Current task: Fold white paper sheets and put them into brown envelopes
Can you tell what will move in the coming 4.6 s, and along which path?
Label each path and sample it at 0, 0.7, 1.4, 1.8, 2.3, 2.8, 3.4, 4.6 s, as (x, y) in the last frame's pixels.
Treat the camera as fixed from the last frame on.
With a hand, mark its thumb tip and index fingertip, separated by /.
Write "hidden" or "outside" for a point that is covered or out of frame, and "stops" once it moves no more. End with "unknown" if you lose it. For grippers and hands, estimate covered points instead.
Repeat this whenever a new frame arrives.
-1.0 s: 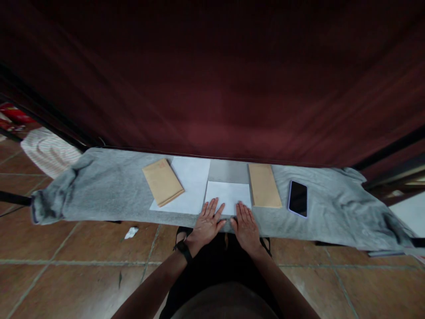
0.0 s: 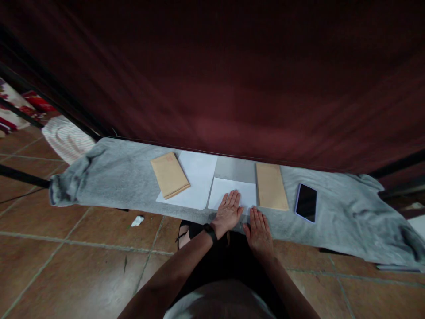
left hand: (241, 209)/(239, 195) (236, 205)/(236, 191) (234, 207)/(235, 194) (233, 207)/(236, 193) (229, 213)/(227, 198) (216, 213)/(224, 206) (219, 215)/(216, 213) (226, 199)/(224, 194)
right hand: (244, 226)/(251, 211) (245, 226)/(251, 210) (238, 195)/(239, 186) (237, 206)/(239, 194) (245, 224)/(250, 209) (254, 216)/(246, 210) (247, 216)/(245, 216) (244, 222)/(237, 213)

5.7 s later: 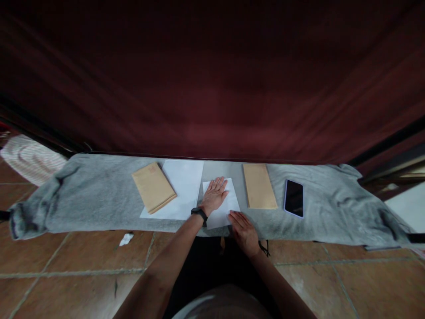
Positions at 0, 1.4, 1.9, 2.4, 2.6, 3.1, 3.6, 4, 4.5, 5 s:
folded white paper sheet: (221, 203) (225, 201) (226, 203) (224, 205) (223, 207) (222, 211) (221, 210) (221, 206) (222, 203) (224, 202)
left hand: (226, 193)/(227, 183) (212, 226)/(221, 216) (209, 228)/(221, 214) (209, 233)/(220, 220) (209, 232)/(219, 223) (210, 230)/(212, 231) (207, 222)/(209, 220) (205, 213)/(205, 216) (205, 205)/(207, 208) (210, 198)/(208, 197)
right hand: (236, 226)/(227, 216) (219, 211)/(214, 203) (219, 193)/(217, 183) (245, 232)/(232, 221) (242, 238)/(232, 225) (239, 234)/(233, 228) (239, 226)/(235, 222) (238, 213)/(236, 215) (237, 208)/(236, 208) (242, 188)/(242, 190)

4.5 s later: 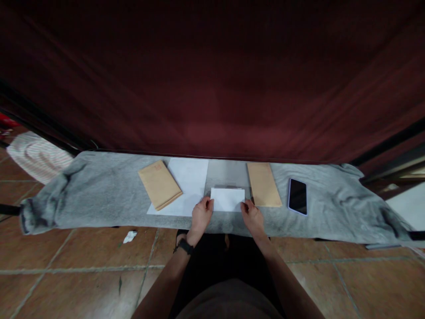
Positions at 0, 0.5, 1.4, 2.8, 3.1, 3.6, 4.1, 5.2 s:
left hand: (211, 202)/(213, 205) (217, 195)/(215, 194) (239, 205)/(236, 193) (213, 226)/(220, 217) (213, 230)/(219, 227) (211, 216)/(212, 217) (210, 206)/(209, 207) (211, 199)/(209, 197)
right hand: (242, 205)/(241, 206) (248, 185)/(248, 187) (232, 217)/(231, 205) (235, 230)/(232, 214) (242, 226)/(234, 222) (245, 215)/(241, 216) (241, 205)/(242, 206) (230, 201)/(231, 192)

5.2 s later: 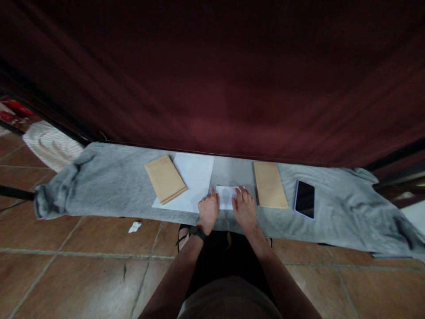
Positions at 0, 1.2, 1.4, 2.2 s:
left hand: (216, 196)/(213, 194) (234, 206)/(229, 193) (228, 205)/(224, 192) (225, 206)/(225, 193)
right hand: (235, 199)/(236, 190) (233, 207)/(233, 194) (234, 206)/(238, 194) (227, 200)/(227, 189)

